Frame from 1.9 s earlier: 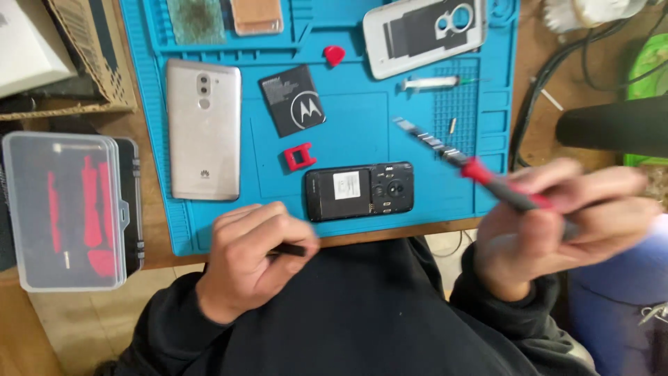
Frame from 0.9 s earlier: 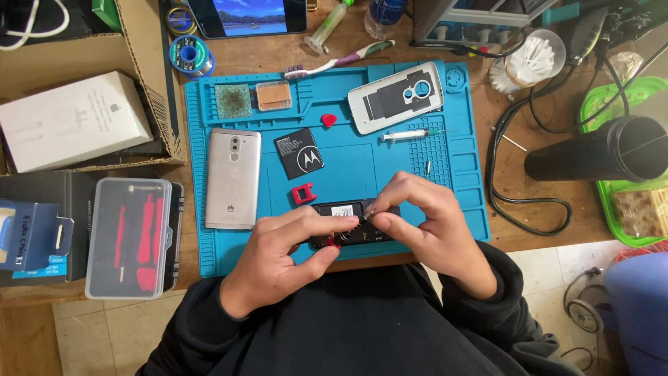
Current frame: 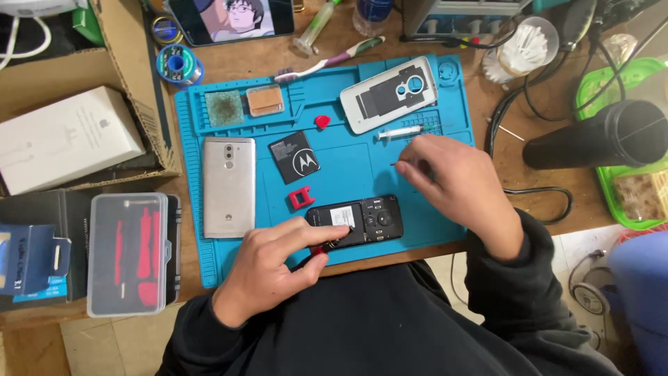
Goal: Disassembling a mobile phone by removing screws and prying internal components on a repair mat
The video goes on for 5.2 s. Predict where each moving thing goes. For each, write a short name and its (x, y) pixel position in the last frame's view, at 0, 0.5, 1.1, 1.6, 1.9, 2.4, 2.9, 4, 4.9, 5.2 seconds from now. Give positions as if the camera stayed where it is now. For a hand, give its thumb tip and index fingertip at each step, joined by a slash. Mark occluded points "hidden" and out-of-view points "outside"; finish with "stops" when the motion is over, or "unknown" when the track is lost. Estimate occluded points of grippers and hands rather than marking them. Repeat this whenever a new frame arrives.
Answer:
red and black screwdriver: (313, 251) (316, 242) (304, 234) (310, 232) (310, 233) (285, 225) (271, 226) (278, 221) (278, 221) (283, 211)
small silver screwdriver bit: (425, 162) (425, 163) (420, 166) (354, 219) (339, 195) (339, 195) hidden hidden hidden (358, 190)
left hand: (323, 253)/(345, 229) (327, 241)/(344, 220) (313, 230)/(319, 216) (310, 225)/(326, 215) (309, 224)/(326, 214) (294, 215)/(303, 201) (279, 219)/(282, 203) (280, 214)/(287, 204) (291, 214)/(294, 206) (294, 207)/(298, 197)
right hand: (401, 164)/(411, 171) (429, 168)/(454, 164) (433, 164)/(436, 165) (365, 220)/(372, 218) (362, 211)/(369, 210) (329, 187)/(342, 167) (337, 176)/(343, 177) (328, 198)/(339, 186) (343, 189)/(329, 182) (359, 201)/(353, 190)

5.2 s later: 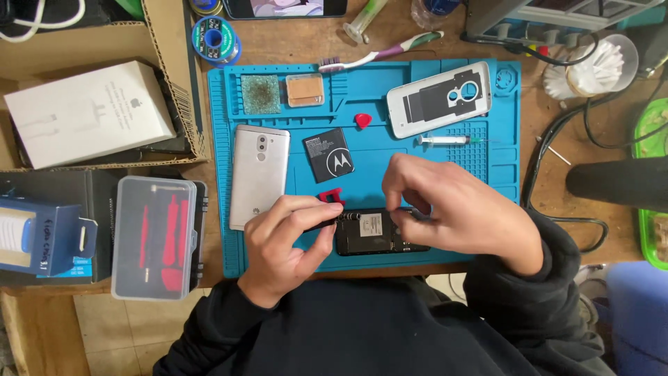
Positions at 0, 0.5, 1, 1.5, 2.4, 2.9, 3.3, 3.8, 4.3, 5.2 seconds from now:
red and black screwdriver: (320, 221) (333, 230) (327, 232) (324, 239) (351, 246) (358, 244) (366, 239) (391, 220) (499, 193) (429, 207)
small silver screwdriver bit: (402, 209) (376, 230) (371, 226) (360, 238) hidden hidden (303, 268) (314, 226) (419, 176) (363, 211)
left hand: (331, 218)/(338, 209) (334, 222)/(343, 215) (333, 226)/(342, 216) (333, 233)/(339, 226) (360, 243)/(362, 231) (359, 243)/(361, 229) (373, 245)/(363, 230) (354, 245)/(348, 205) (297, 228)/(321, 215) (353, 264)/(341, 218)
right hand: (398, 218)/(396, 209) (386, 239)/(393, 235) (375, 228)/(392, 233) (365, 243)/(374, 235) (368, 255)/(371, 246) (380, 257)/(384, 246) (399, 249)/(397, 203) (435, 233)/(432, 211) (517, 203)/(553, 199) (439, 208)/(461, 194)

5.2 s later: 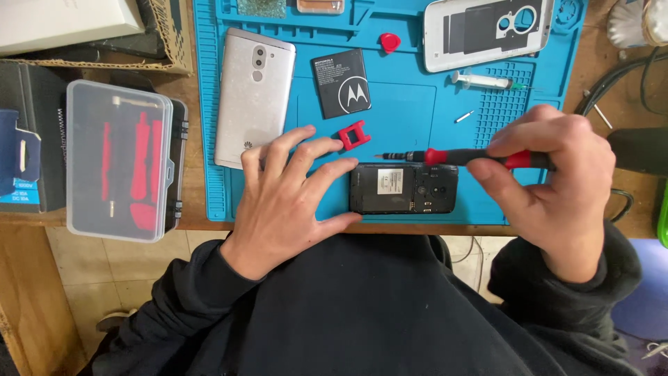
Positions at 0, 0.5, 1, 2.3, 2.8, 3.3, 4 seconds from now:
red and black screwdriver: (459, 158) (420, 158) (419, 159) hidden hidden hidden (362, 176)
small silver screwdriver bit: (379, 156) (362, 164) (363, 164) hidden hidden hidden hidden
left hand: (356, 217)/(350, 163) (362, 215)/(351, 160) (363, 214)/(352, 161) (365, 214)/(347, 161) (360, 216)/(347, 162) (358, 215)/(345, 162) (400, 174)/(365, 151)
right hand: (471, 160)/(501, 145) (412, 155)/(445, 146) (410, 155)/(440, 146) (366, 188)/(373, 161) (371, 194)/(370, 164) (359, 209)/(373, 177) (343, 259)/(340, 117)

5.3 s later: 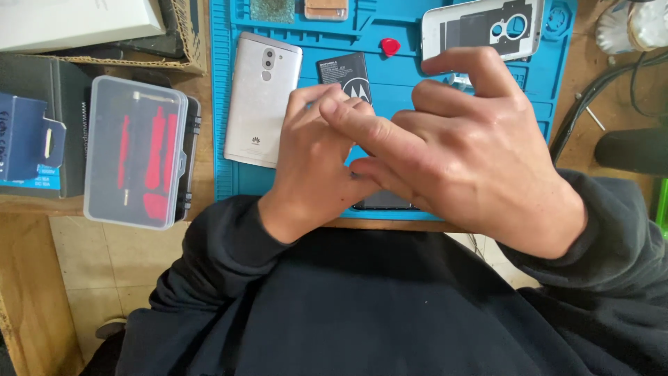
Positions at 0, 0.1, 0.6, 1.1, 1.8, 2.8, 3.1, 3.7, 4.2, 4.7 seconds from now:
red and black screwdriver: hidden hidden (369, 163) hidden hidden (391, 160) (386, 170) (420, 155) (464, 168) (498, 161)
black curved tweezers: hidden hidden hidden hidden hidden (310, 157) (310, 153) (272, 158) (304, 158) (321, 160)
small silver screwdriver bit: hidden hidden hidden hidden hidden hidden hidden hidden (379, 171) (426, 171)
left hand: (381, 148)/(364, 134) (392, 177)/(380, 145) (382, 173)/(370, 168) (392, 155)/(354, 153) (391, 165)/(374, 154) (354, 147)/(362, 116) (308, 167)/(313, 135) (288, 163)/(284, 154) (293, 165)/(284, 160) (308, 158)/(338, 159)
right hand: (344, 161)/(331, 99) (343, 165)/(328, 114) (352, 164)/(338, 105) (370, 160)/(367, 136) (375, 163)/(344, 119) (353, 172)/(375, 132) (392, 169)/(354, 140) (413, 158)/(413, 141) (491, 165)/(486, 153) (540, 150)/(524, 149)

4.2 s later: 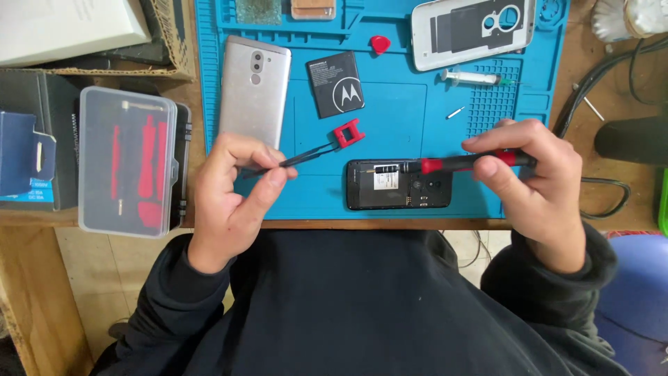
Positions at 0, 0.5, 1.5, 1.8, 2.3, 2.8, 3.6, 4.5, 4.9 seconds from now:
red and black screwdriver: (454, 164) (488, 156) (488, 164) (486, 164) (484, 166) stops
black curved tweezers: (290, 161) (307, 162) (354, 179) (357, 180) (358, 181) (355, 181) stops
small silver screwdriver bit: (369, 170) (417, 168) (414, 170) (411, 171) (408, 174) (408, 176) stops
left hand: (279, 169)/(270, 164) (294, 161)/(326, 160) (367, 186)/(368, 170) (369, 190)/(369, 169) (371, 188)/(373, 172) (370, 190)/(371, 172) (372, 192)/(374, 178) stops
right hand: (481, 160)/(477, 148) (531, 143)/(515, 142) (522, 162)/(513, 158) (521, 161)/(511, 159) (518, 163)/(509, 159) stops

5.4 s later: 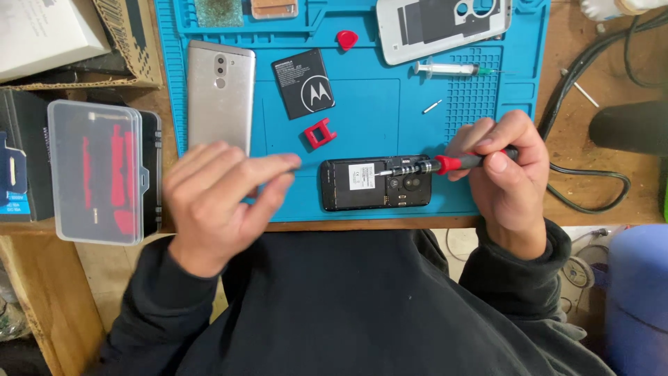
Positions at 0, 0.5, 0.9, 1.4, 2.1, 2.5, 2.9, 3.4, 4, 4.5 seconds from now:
red and black screwdriver: (457, 163) (455, 159) (455, 159) (470, 145) (578, 126) (579, 148) (562, 155) (447, 214) (365, 204) (359, 206)
black curved tweezers: (295, 173) (277, 158) (277, 157) (256, 165) (275, 177) (280, 177) (287, 176) (295, 176) stops
small silver screwdriver bit: (383, 173) (382, 166) (382, 165) (392, 143) (507, 73) (493, 109) (476, 121) (368, 201) (321, 196) (317, 198)
left hand: (292, 173)/(295, 163) (286, 149)/(285, 145) (281, 149)/(282, 145) (263, 166)/(262, 164) (282, 165)/(273, 170) (341, 206)/(323, 160) (344, 210)/(328, 155) (338, 198)/(326, 167) (334, 205)/(330, 176) (327, 200)/(332, 177)
right hand: (490, 156)/(484, 154) (489, 153)/(482, 151) (488, 154)/(483, 150) (500, 141)/(505, 128) (607, 157)/(616, 142) (609, 167)/(630, 161) (594, 172)/(607, 163) (461, 225)/(478, 229) (361, 206)/(402, 209) (354, 206)/(388, 209)

